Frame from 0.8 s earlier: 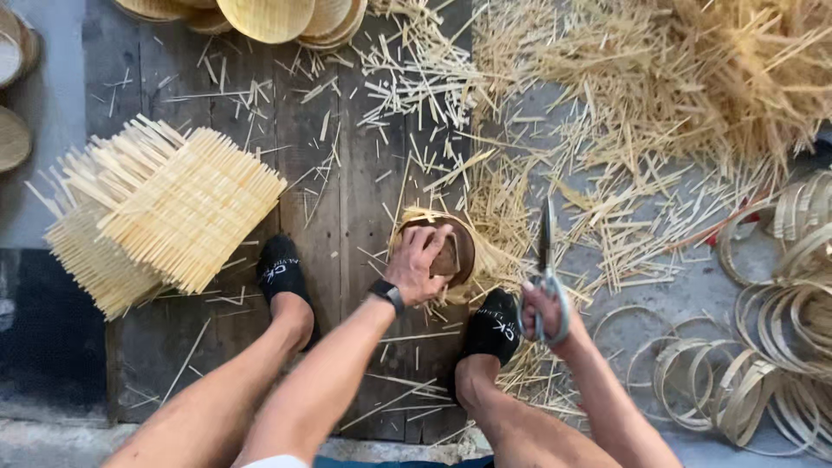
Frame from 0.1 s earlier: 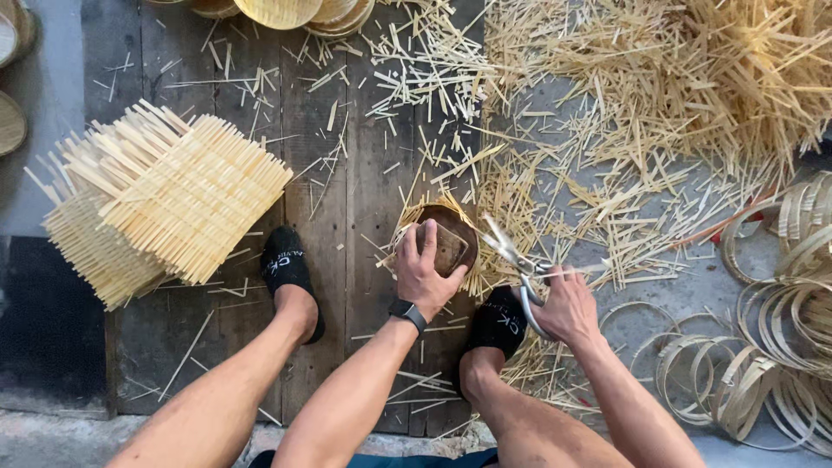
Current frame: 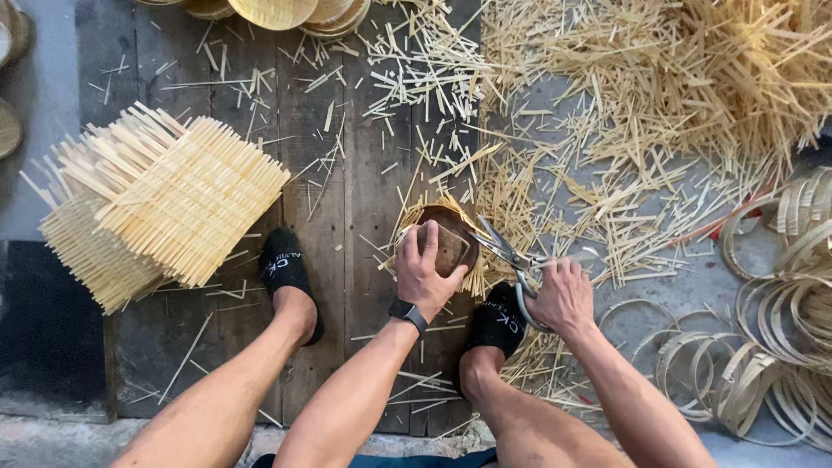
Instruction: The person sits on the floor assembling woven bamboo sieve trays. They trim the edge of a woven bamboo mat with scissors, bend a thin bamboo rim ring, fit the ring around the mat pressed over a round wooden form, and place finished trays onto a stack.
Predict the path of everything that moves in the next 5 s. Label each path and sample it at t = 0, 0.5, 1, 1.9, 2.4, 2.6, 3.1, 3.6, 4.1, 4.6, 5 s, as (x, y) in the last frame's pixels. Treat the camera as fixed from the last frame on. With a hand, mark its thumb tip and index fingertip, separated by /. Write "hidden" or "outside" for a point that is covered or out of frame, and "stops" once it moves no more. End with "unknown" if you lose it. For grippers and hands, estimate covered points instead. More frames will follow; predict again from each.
large metal scissors: (520, 266) (527, 260) (511, 245) (512, 238) (517, 235) (531, 248) (516, 245) (504, 241) (505, 239) (508, 241) (513, 242)
left hand: (462, 268)/(431, 219) (454, 280)/(444, 225) (436, 284)/(457, 235) (447, 275)/(442, 223) (436, 272)/(440, 216) (470, 271)/(410, 225) (456, 284)/(440, 217) (452, 288)/(459, 224) (453, 270)/(426, 215) (436, 279)/(445, 222) (429, 286)/(454, 237)
right hand: (520, 289)/(551, 266) (532, 271)/(546, 258) (514, 259)/(540, 244) (520, 252)/(544, 238) (517, 255)/(548, 230) (526, 266)/(557, 242) (519, 254)/(541, 244) (512, 258)/(538, 240) (526, 244)/(534, 243) (520, 252)/(534, 243) (526, 254)/(534, 253)

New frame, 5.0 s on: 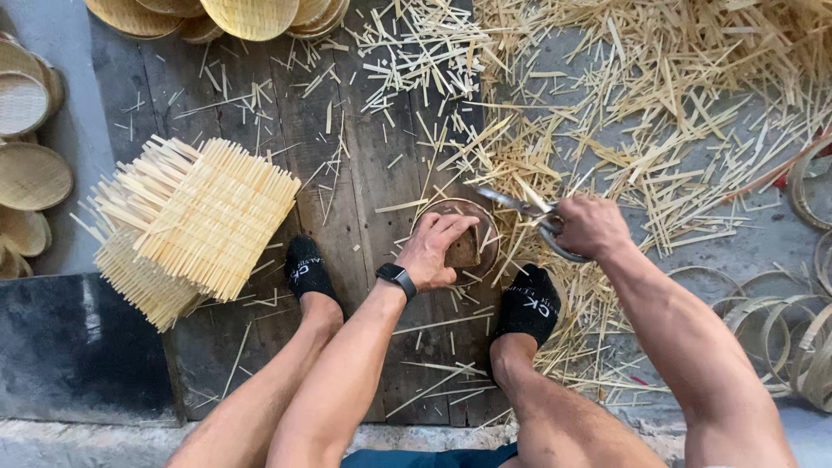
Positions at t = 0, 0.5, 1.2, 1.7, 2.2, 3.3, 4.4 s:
large metal scissors: (539, 216) (597, 184) stops
round wooden form with block handle: (456, 241) (470, 255) (470, 255) (472, 249) (466, 245) (507, 225) (443, 222)
round woven bamboo tray: (456, 241) (470, 255) (470, 255) (472, 250) (466, 246) (419, 239) outside
square woven bamboo mat: (221, 218) (221, 218) (221, 218) (221, 218) (221, 218) (221, 218) (208, 206)
left hand: (453, 273)/(473, 218) (460, 212)/(456, 208) (430, 242)/(426, 238) (438, 237)/(429, 227) (453, 268)/(454, 263) (413, 181)/(411, 208) (257, 203)/(234, 182)
right hand: (558, 226)/(567, 224) (504, 235)/(506, 227) (560, 181)/(550, 191) (505, 242)/(505, 245) (502, 256)/(496, 261) (530, 233)/(517, 224) (479, 229)/(471, 226)

